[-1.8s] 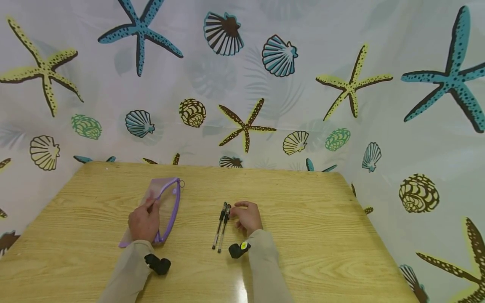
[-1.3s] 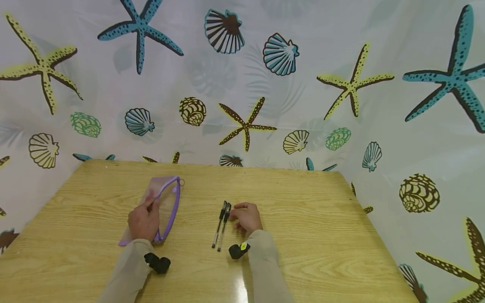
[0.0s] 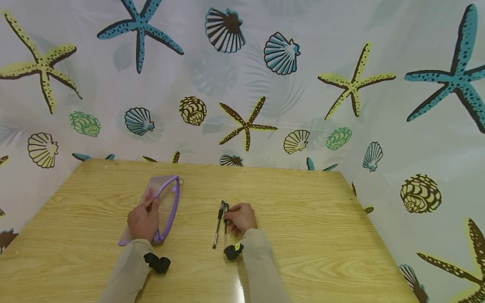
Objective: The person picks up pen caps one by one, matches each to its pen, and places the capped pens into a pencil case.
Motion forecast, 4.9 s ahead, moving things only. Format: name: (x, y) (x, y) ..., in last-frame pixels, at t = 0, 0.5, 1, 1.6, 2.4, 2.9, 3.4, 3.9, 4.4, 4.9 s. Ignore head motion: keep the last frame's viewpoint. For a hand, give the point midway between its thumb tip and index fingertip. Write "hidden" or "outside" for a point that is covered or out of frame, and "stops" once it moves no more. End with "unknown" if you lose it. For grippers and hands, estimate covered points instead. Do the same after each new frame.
clear pen with black cap: (226, 226) (231, 226) (232, 226) (232, 225) (230, 225) (228, 222) (222, 217) (212, 214) (200, 208) (191, 208)
right hand: (228, 211) (229, 212) (229, 211) (230, 210) (232, 206) (231, 203) (226, 200) (217, 196) (207, 190) (198, 191)

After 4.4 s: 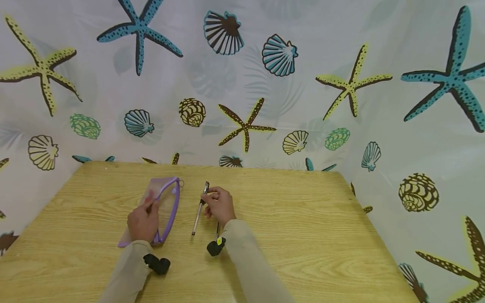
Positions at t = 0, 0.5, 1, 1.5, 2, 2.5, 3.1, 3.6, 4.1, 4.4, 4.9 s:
clear pen with black cap: (200, 209) (191, 209) (181, 210) (176, 210) (173, 211) (169, 211) hidden hidden hidden hidden hidden
right hand: (206, 190) (198, 192) (189, 192) (184, 192) (181, 194) (177, 194) (177, 195) (179, 194) (181, 193) (182, 192) (189, 192)

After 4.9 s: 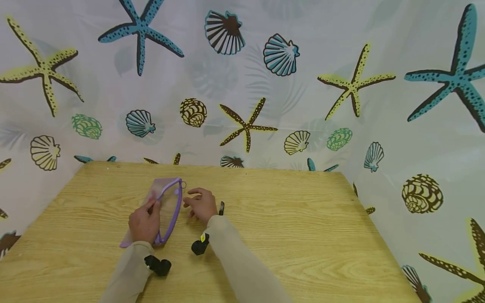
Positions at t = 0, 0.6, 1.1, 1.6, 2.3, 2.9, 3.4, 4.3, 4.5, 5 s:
clear pen with black cap: (221, 210) (221, 210) (221, 210) (221, 210) (221, 210) (221, 210) (220, 230) (224, 228) stops
right hand: (190, 193) (201, 190) (212, 192) (224, 196) (228, 205) (227, 206) (224, 208) (223, 210) (223, 210) (225, 207)

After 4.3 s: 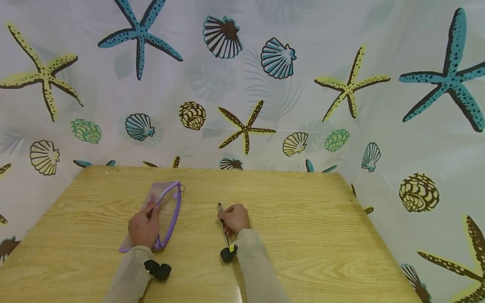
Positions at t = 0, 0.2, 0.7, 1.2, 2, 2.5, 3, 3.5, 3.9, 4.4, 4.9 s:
clear pen with black cap: (224, 226) (225, 226) (224, 225) (224, 224) (221, 221) (212, 220) (202, 218) (193, 219) (187, 218) (180, 218) (173, 215)
right hand: (222, 212) (223, 212) (225, 209) (225, 207) (224, 204) (215, 203) (206, 202) (198, 202) (191, 202) (185, 202) (178, 200)

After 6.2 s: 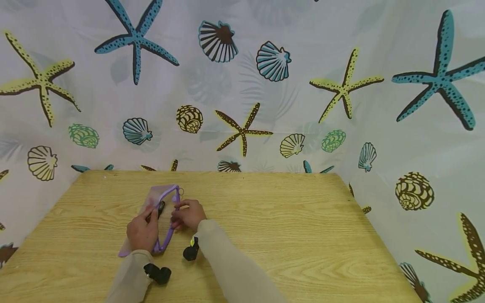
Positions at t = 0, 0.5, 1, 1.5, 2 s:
left hand: (161, 205) (161, 205) (164, 205) (169, 207) (173, 205)
right hand: (177, 208) (180, 208) (183, 208) (191, 204) (207, 200)

